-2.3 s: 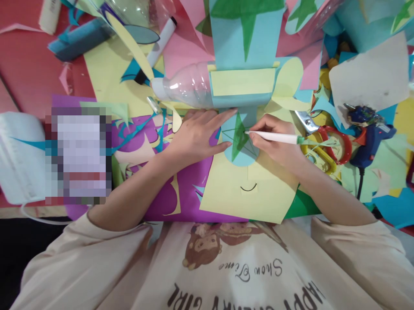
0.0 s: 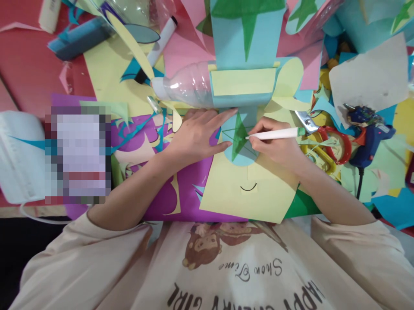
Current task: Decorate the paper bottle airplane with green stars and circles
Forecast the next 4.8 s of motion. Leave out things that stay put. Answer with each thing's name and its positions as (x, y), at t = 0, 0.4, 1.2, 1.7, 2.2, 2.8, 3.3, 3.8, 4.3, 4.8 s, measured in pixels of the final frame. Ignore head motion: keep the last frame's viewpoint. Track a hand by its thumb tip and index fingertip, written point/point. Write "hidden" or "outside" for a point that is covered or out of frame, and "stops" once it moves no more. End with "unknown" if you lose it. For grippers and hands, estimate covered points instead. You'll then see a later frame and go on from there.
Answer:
right hand: (251, 141)/(254, 142) (251, 133)/(257, 136) (249, 135)/(258, 141) (246, 138)/(262, 145) (248, 137)/(265, 145) (249, 134)/(265, 143) (250, 138)/(265, 145) (250, 131)/(252, 138) (247, 134)/(263, 143) (250, 140)/(268, 144)

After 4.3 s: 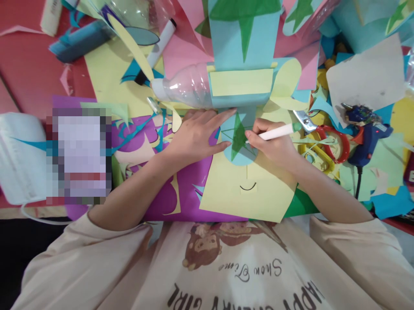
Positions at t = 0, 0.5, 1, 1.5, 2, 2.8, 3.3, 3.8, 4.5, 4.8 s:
right hand: (245, 134)/(262, 143) (249, 140)/(267, 143) (247, 132)/(260, 140) (247, 135)/(264, 142) (251, 142)/(268, 143) (250, 131)/(266, 141) (248, 134)/(265, 142) (251, 142)/(269, 143) (251, 137)/(269, 142) (250, 129)/(268, 140)

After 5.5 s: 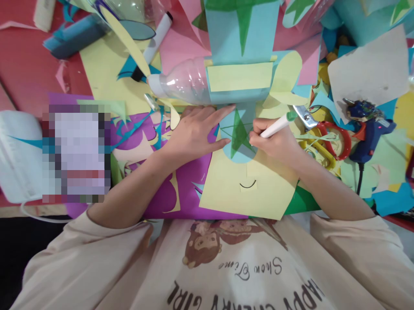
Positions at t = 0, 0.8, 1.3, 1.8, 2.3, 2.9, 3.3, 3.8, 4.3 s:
white marker with green tip: (274, 128) (278, 123) (277, 127) (272, 127) (276, 126) (300, 123) (285, 134) (275, 132) (278, 135)
right hand: (251, 138)/(270, 139) (251, 125)/(265, 138) (247, 126)/(266, 135) (251, 134)/(269, 136) (249, 128)/(266, 135) (279, 106)/(267, 131) (260, 130)/(264, 130) (252, 131)/(254, 131) (253, 134)/(261, 137)

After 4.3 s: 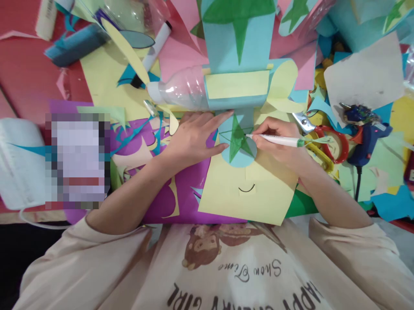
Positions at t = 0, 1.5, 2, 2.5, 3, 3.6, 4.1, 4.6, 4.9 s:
white marker with green tip: (276, 139) (277, 138) (280, 135) (276, 137) (281, 136) (277, 136) (285, 134) (277, 135) (280, 135)

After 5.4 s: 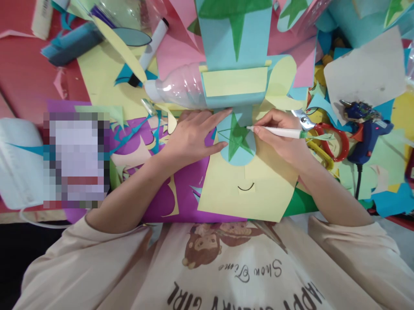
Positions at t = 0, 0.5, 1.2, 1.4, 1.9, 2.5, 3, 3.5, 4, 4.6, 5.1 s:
white marker with green tip: (278, 132) (283, 132) (279, 134) (284, 130) (280, 133) (280, 134) (284, 131) (280, 135) (279, 134) (293, 130) (274, 133)
right hand: (253, 129)/(259, 133) (257, 131)/(266, 136) (256, 131)/(265, 138) (258, 129)/(266, 135) (255, 130)/(266, 136) (257, 133)/(265, 139) (261, 127)/(268, 134) (257, 130)/(264, 137) (256, 130)/(264, 137) (268, 121)/(269, 131) (257, 131)/(252, 129)

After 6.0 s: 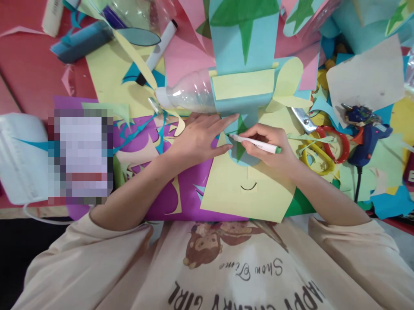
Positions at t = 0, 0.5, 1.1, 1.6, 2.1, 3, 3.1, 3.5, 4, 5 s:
right hand: (241, 147)/(240, 144) (242, 146)/(241, 146) (244, 145)/(243, 145) (243, 144)/(242, 144) (245, 143)/(245, 144) (244, 145)/(245, 146) (244, 145)/(245, 146) (245, 145)/(247, 148) (247, 141)/(248, 145) (247, 139)/(249, 143)

